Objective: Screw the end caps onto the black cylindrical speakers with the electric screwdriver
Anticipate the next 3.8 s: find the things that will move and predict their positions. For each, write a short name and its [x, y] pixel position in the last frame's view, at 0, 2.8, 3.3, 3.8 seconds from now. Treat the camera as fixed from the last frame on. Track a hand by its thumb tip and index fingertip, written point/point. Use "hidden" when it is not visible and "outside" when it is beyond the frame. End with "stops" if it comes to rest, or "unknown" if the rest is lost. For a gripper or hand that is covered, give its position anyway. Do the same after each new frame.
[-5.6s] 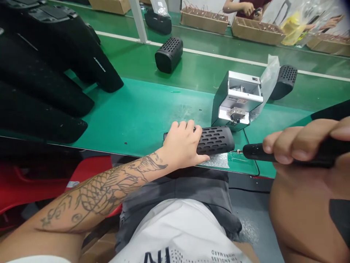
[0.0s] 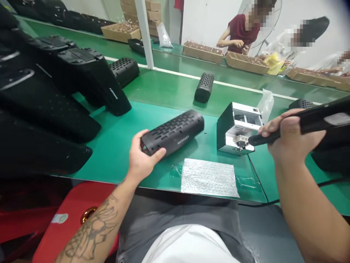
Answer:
black perforated cylindrical speaker: [173, 134] [215, 180] [216, 183] [215, 175]
black electric screwdriver: [304, 123] hidden hidden [287, 129]
left hand: [164, 148]/[147, 131] [189, 198]/[201, 166] [191, 202]/[203, 173] [191, 196]/[202, 163]

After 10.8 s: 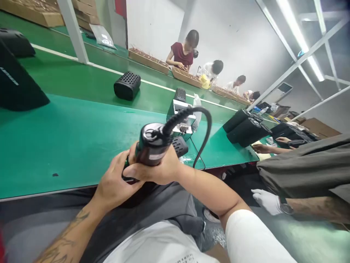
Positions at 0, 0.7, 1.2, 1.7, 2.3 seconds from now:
black perforated cylindrical speaker: [176, 148] [159, 160] [156, 153] stops
black electric screwdriver: [149, 148] [209, 107] [208, 121] [196, 136] [195, 137]
left hand: [146, 172]/[134, 151] [163, 175]/[175, 152] [143, 174]/[143, 138] [136, 175]/[132, 142] [137, 175]/[132, 142]
right hand: [119, 190]/[136, 167] [201, 101]/[201, 109] [213, 111]/[211, 113] [205, 130]/[200, 132] [195, 139]/[196, 137]

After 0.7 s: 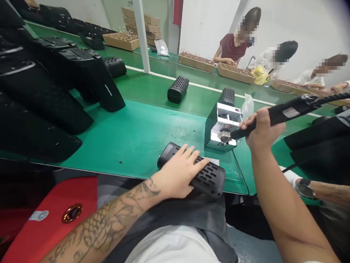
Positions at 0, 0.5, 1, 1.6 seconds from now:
black perforated cylindrical speaker: [192, 169] [191, 162] stops
black electric screwdriver: [273, 117] [271, 139] [250, 163] [247, 164]
left hand: [194, 187]/[211, 165] [176, 180]/[180, 144] [170, 178]/[171, 145] [171, 178]/[170, 146]
right hand: [260, 108]/[256, 118] [288, 128]/[278, 128] [272, 163]/[257, 158] [246, 168]/[249, 166]

